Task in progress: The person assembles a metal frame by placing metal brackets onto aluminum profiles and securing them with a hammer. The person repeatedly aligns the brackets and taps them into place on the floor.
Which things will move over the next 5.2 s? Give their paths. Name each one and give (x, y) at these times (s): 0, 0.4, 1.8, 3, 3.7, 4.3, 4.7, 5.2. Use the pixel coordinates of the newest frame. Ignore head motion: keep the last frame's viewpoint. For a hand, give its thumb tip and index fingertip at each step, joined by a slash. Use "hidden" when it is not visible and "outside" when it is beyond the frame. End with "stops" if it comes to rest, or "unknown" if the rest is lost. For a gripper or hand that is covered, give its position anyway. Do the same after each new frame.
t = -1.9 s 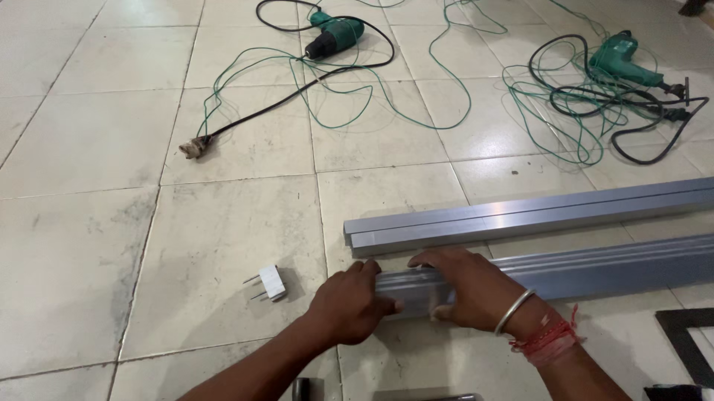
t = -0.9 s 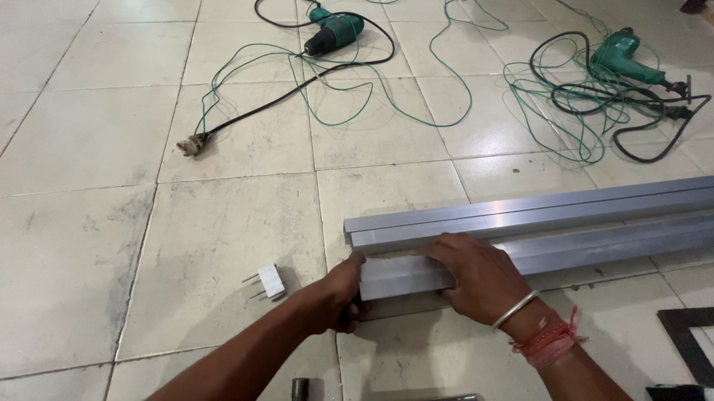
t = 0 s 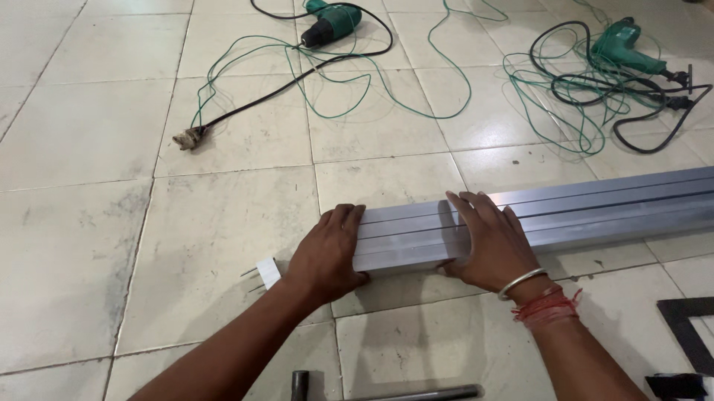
aluminum profile: (535, 194) (531, 195) (519, 193) (519, 193) (519, 193) (519, 193) (510, 187) (508, 186)
aluminum profile: (538, 206) (534, 207) (517, 208) stops
aluminum profile: (540, 221) (542, 220) (517, 221) stops
aluminum profile: (542, 236) (546, 236) (518, 238) stops
small metal bracket with pins: (269, 273) (269, 273) (292, 262) (353, 200) (358, 207) (360, 202) (356, 194) (359, 193)
hammer with steel handle: (368, 397) (368, 397) (368, 397) (368, 397) (368, 397) (368, 397) (368, 397) (365, 375)
left hand: (364, 282)/(357, 208) (362, 280)/(358, 208) (296, 285)/(276, 251) (349, 209)/(346, 191) (352, 214)/(356, 194) (345, 214)/(355, 194) (339, 208)/(351, 185) (352, 210)/(348, 187)
right hand: (443, 276)/(451, 194) (447, 274)/(466, 197) (411, 277)/(397, 244) (399, 276)/(389, 219) (375, 342)/(382, 322) (391, 291)/(378, 224) (381, 322)/(375, 283) (374, 387)/(385, 379)

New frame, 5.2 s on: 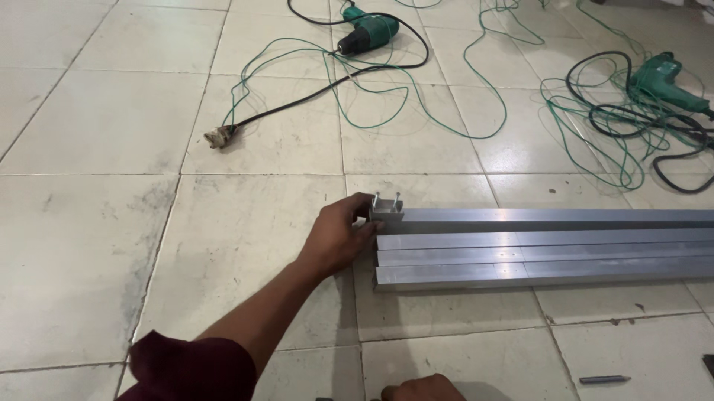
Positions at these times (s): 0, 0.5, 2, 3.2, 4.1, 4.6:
aluminum profile: (547, 216) (508, 209) stops
hammer with steel handle: (374, 399) (433, 343) (497, 221) (484, 225) (444, 207) (462, 182)
left hand: (378, 225)/(376, 200) (395, 228)/(384, 202) (394, 228)/(386, 208) (392, 228)/(386, 211) stops
right hand: outside (468, 354)/(456, 347) (514, 251)/(506, 239) (486, 260)/(491, 252) (456, 233)/(456, 195) (477, 227)/(478, 183)

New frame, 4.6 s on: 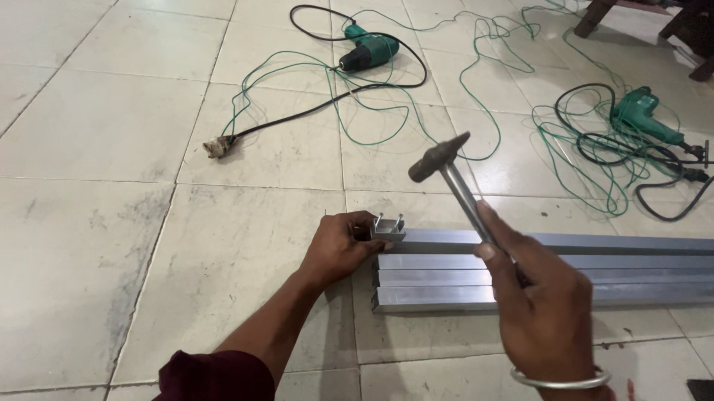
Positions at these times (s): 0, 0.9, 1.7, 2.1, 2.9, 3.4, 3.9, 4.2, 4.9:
aluminum profile: (549, 243) (549, 243) (555, 229) (548, 226) stops
small metal bracket with pins: (388, 228) (388, 210) (398, 216) (404, 206) (396, 226) (388, 231) (391, 236) stops
hammer with steel handle: (471, 207) (481, 215) (496, 214) (496, 211) (490, 214) (482, 218) stops
left hand: (386, 245)/(380, 231) (392, 228)/(372, 215) (402, 226)/(377, 208) (410, 225)/(392, 224) (391, 240)/(389, 225) (382, 247)/(377, 235) (392, 259)/(386, 226) (388, 254)/(382, 226) (391, 255)/(389, 232)
right hand: (479, 250)/(481, 207) (488, 258)/(496, 213) (502, 253)/(508, 209) (505, 251)/(513, 207) (496, 252)/(505, 209) (495, 258)/(497, 213) (492, 255)/(498, 214) (492, 259)/(497, 217) (492, 261)/(496, 221)

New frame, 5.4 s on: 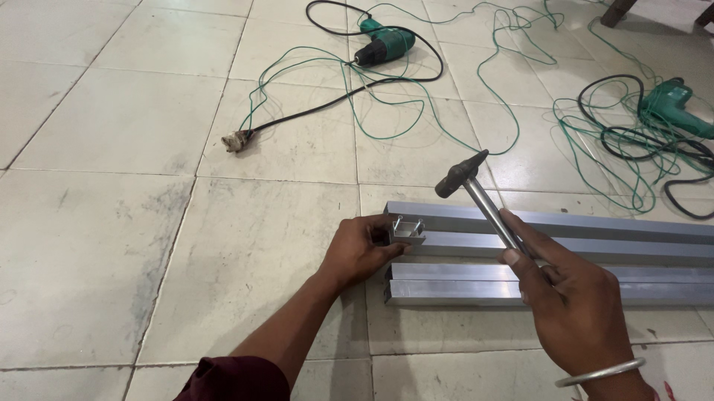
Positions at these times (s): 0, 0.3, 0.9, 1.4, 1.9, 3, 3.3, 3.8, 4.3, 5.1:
aluminum profile: (569, 247) (569, 247) (569, 247) (569, 247) (569, 247) (571, 228) stops
aluminum profile: (511, 273) (511, 273) (511, 273) (511, 273) (511, 273) (511, 273) (605, 275) (573, 252) stops
small metal bracket with pins: (408, 232) (408, 231) (406, 231) (405, 231) (406, 230) (401, 220) (410, 247) (412, 204) (408, 217) (407, 234)
hammer with steel handle: (492, 215) (488, 219) (469, 243) (477, 241) (466, 221) (493, 210) (492, 211) (493, 210) (490, 212) (488, 217)
left hand: (407, 252)/(401, 236) (406, 251)/(400, 236) (405, 250)/(400, 236) (402, 249)/(399, 234) (403, 250)/(398, 236) (408, 234)/(389, 231) (414, 257)/(396, 258) (416, 223)/(398, 205) (409, 236)/(400, 219) (402, 251)/(396, 228)
right hand: (506, 259)/(510, 216) (499, 258)/(508, 218) (483, 272)/(482, 233) (488, 266)/(487, 225) (478, 261)/(479, 214) (504, 256)/(509, 208) (502, 256)/(510, 209) (502, 254)/(508, 207) (499, 255)/(506, 207) (498, 256)/(500, 209)

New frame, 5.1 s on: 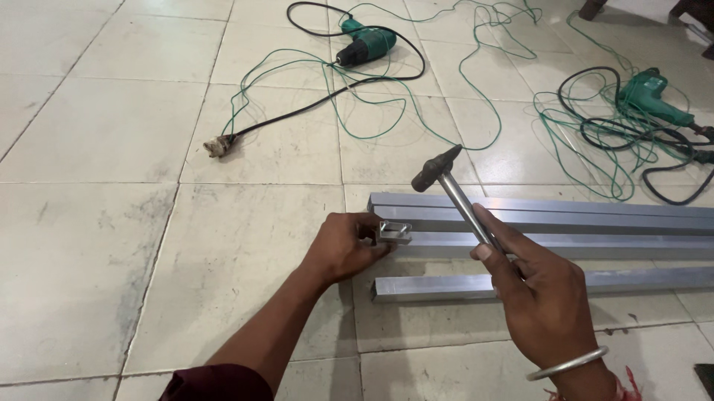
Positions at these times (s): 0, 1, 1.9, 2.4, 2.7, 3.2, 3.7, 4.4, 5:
small metal bracket with pins: (394, 232) (396, 231) (396, 232) (394, 232) (394, 231) (403, 217) (388, 211) (397, 228) (389, 273)
hammer with steel handle: (469, 212) (467, 213) (454, 241) (454, 243) (438, 230) (479, 211) (474, 212) (472, 210) (467, 230)
left hand: (390, 249)/(383, 226) (397, 250)/(390, 237) (396, 251)/(384, 241) (396, 250)/(381, 244) (395, 250)/(386, 237) (408, 233)/(394, 220) (398, 222)/(381, 227) (407, 246)/(381, 239) (382, 286)/(380, 265)
right hand: (479, 249)/(480, 203) (480, 250)/(484, 209) (469, 271)/(466, 233) (470, 274)/(466, 233) (460, 265)/(454, 217) (488, 252)/(493, 205) (488, 256)/(491, 209) (486, 250)/(486, 205) (483, 263)/(477, 219)

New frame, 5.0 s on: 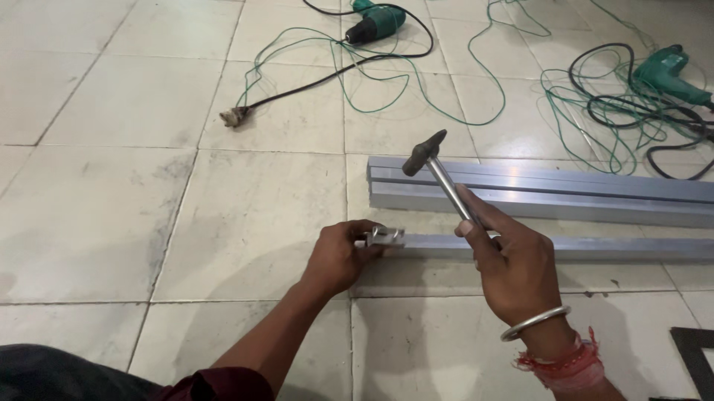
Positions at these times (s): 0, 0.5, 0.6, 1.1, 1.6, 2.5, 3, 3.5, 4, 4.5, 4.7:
hammer with steel handle: (453, 194) (440, 214) (440, 213) (439, 215) (438, 216) (436, 216) (439, 215) (455, 254) (451, 236) (450, 230) (429, 245)
left hand: (379, 249)/(379, 230) (389, 251)/(385, 222) (392, 252)/(388, 228) (394, 256)/(391, 233) (395, 255)/(386, 238) (395, 254)/(387, 243) (391, 254)/(387, 239) (385, 252)/(387, 235) stops
right hand: (465, 223)/(463, 184) (448, 239)/(447, 201) (449, 240)/(449, 202) (455, 242)/(451, 205) (452, 240)/(450, 208) (450, 242)/(448, 210) (457, 244)/(453, 208) (466, 289)/(468, 248) (463, 276)/(465, 234) (453, 276)/(457, 231) (445, 275)/(441, 233)

